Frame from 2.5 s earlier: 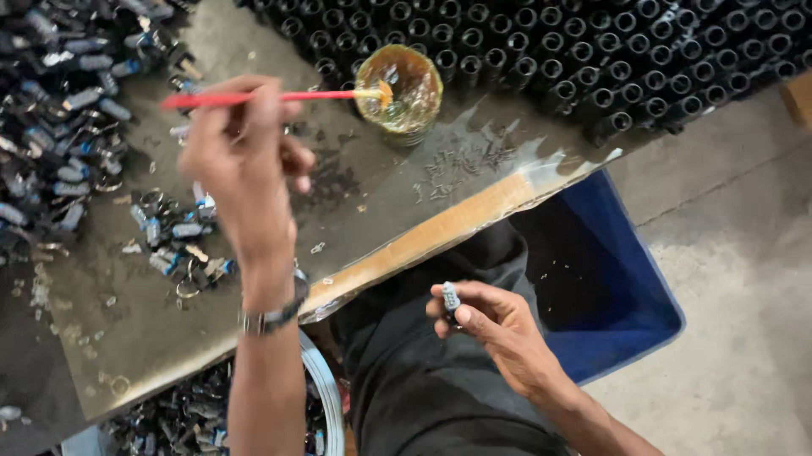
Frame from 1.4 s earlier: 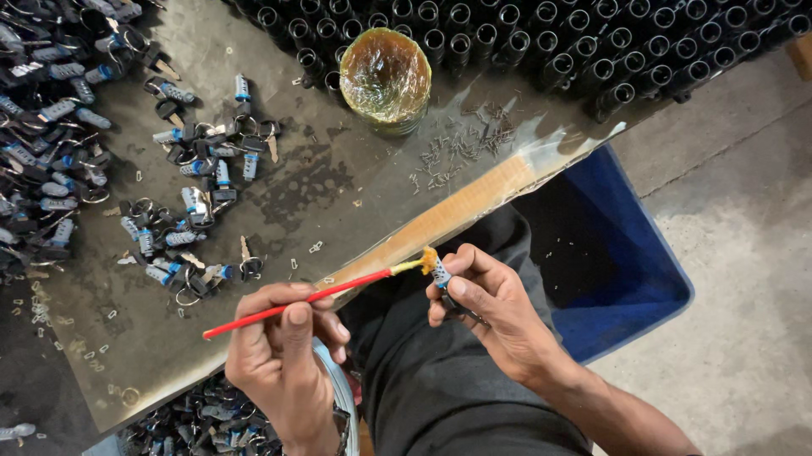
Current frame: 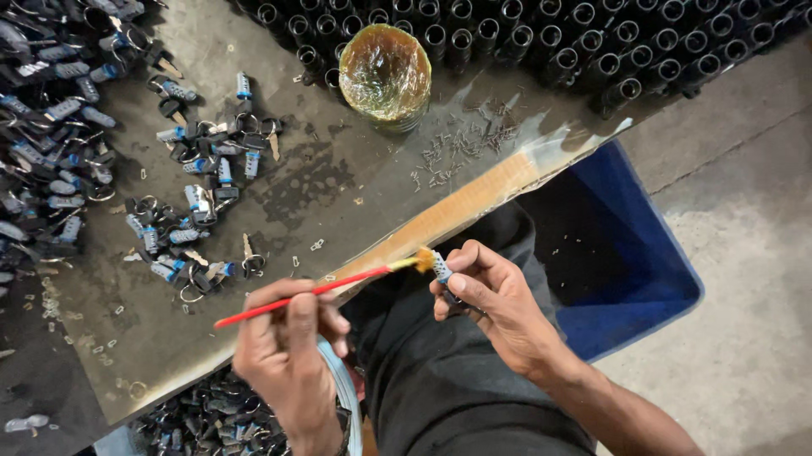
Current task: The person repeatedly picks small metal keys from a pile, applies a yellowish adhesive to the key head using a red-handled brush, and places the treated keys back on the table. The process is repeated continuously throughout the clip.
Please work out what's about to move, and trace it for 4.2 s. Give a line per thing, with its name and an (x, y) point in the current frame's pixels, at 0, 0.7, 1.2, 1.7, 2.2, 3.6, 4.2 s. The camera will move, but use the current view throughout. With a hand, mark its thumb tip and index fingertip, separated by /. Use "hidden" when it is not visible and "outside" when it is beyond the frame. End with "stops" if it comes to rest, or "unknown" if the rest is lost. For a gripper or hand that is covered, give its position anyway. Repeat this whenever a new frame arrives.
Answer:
red-handled brush: (322, 290) (278, 114) (282, 108) stops
grey lock cylinder with keys: (441, 269) (429, 288) hidden hidden hidden hidden hidden
grey lock cylinder with keys: (252, 162) (252, 162) (252, 162) (252, 162) (266, 196) (461, 274) (469, 268)
left hand: (303, 296)/(303, 289) (297, 117)/(289, 101) (191, 287)/(183, 271) (266, 157)/(260, 163) (271, 198)/(254, 199) (403, 265)/(400, 257) (420, 277)/(414, 269)
right hand: (453, 279)/(457, 273) (452, 298)/(435, 287) (299, 442)/(284, 385) (395, 343)/(380, 327) (410, 293)/(400, 276) (442, 283)/(446, 279) (442, 277)/(438, 272)

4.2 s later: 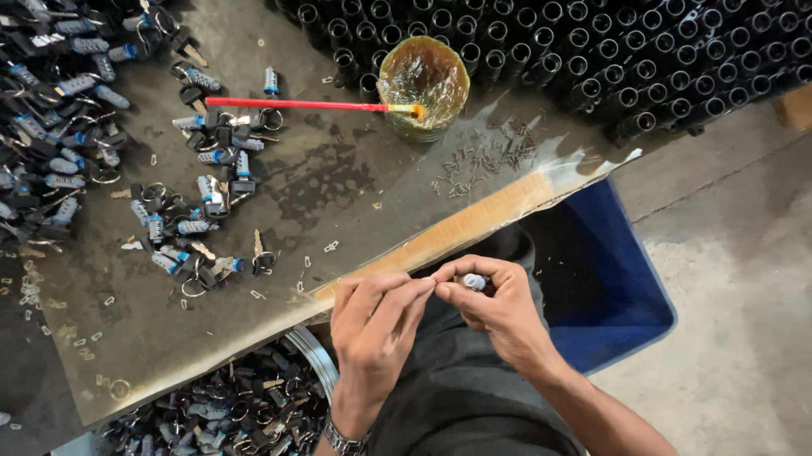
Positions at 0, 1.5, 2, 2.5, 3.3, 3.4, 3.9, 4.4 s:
grey lock cylinder with keys: (473, 281) (463, 264) (456, 261) (452, 250) (418, 240) (422, 226) (442, 282) (446, 306)
left hand: (426, 287)/(422, 278) (416, 273)/(410, 267) (416, 266)/(409, 262) (409, 265)/(406, 256) (343, 273)/(360, 286) (345, 279)/(360, 295) (409, 307)/(401, 302) (434, 316)/(422, 307)
right hand: (442, 289)/(439, 284) (434, 267)/(432, 262) (431, 264)/(432, 259) (425, 257)/(418, 252) (403, 243)/(404, 225) (404, 237)/(409, 215) (452, 295)/(436, 273) (450, 325)/(457, 304)

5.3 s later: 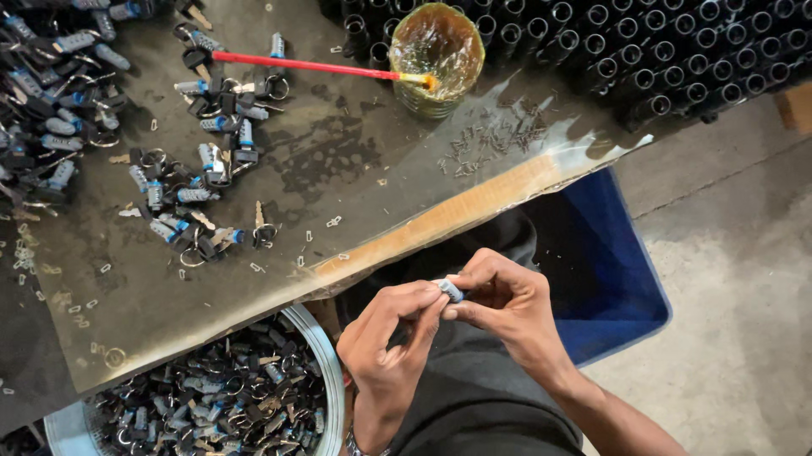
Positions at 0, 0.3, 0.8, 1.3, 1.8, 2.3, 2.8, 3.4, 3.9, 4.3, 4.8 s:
red-handled brush: (322, 67) (322, 67) (280, 99) (333, 269) (332, 297) (344, 322) (334, 326) (310, 303) (340, 93) stops
grey lock cylinder with keys: (449, 291) (456, 294) (465, 257) (452, 265) (461, 264) (460, 266) (455, 267) (449, 264) (403, 310) hidden hidden
left hand: (441, 298)/(430, 291) (418, 271)/(417, 261) (278, 91)/(283, 85) (310, 276)/(306, 263) (317, 304)/(311, 292) (340, 326)/(333, 314) (328, 322)/(322, 313) (302, 298)/(293, 290) (262, 183)/(226, 145) (339, 254)/(336, 238) (403, 264)/(402, 243)
right hand: (450, 310)/(457, 290) (460, 312)/(462, 290) (480, 270)/(462, 249) (468, 276)/(463, 269) (473, 276)/(469, 266) (470, 282)/(471, 269) (467, 281)/(466, 272) (465, 279)/(462, 271) (428, 325)/(404, 307) (294, 428)/(268, 371) (448, 322)/(429, 311)

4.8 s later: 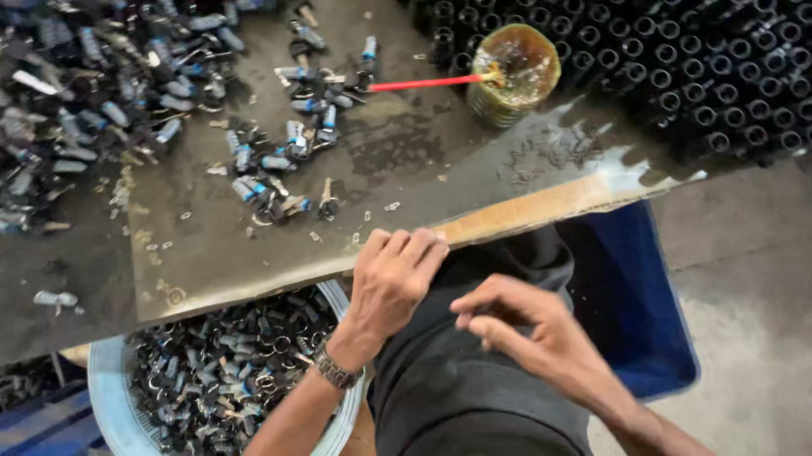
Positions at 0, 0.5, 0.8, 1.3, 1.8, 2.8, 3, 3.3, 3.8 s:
red-handled brush: (434, 82) (434, 82) (434, 82) (434, 82) (434, 82) (434, 82) (434, 82) (410, 77) (391, 236)
grey lock cylinder with keys: (298, 204) (299, 208) (383, 186) (485, 281) (487, 283) (483, 295) (486, 296) (495, 280) (497, 262)
left hand: (439, 263)/(441, 243) (413, 310)/(406, 311) (406, 307)/(416, 297) (427, 295)/(431, 290) (465, 294)/(461, 284) (470, 291)/(463, 286) (413, 182)/(398, 161) (401, 75)/(395, 66) (349, 242)/(352, 234)
right hand: (475, 325)/(458, 311) (316, 212)/(317, 197) (382, 207)/(391, 184) (484, 302)/(477, 286) (502, 294)/(467, 281) (486, 305)/(469, 283) (495, 301)/(472, 295) (503, 293)/(486, 281) (504, 281)/(493, 273)

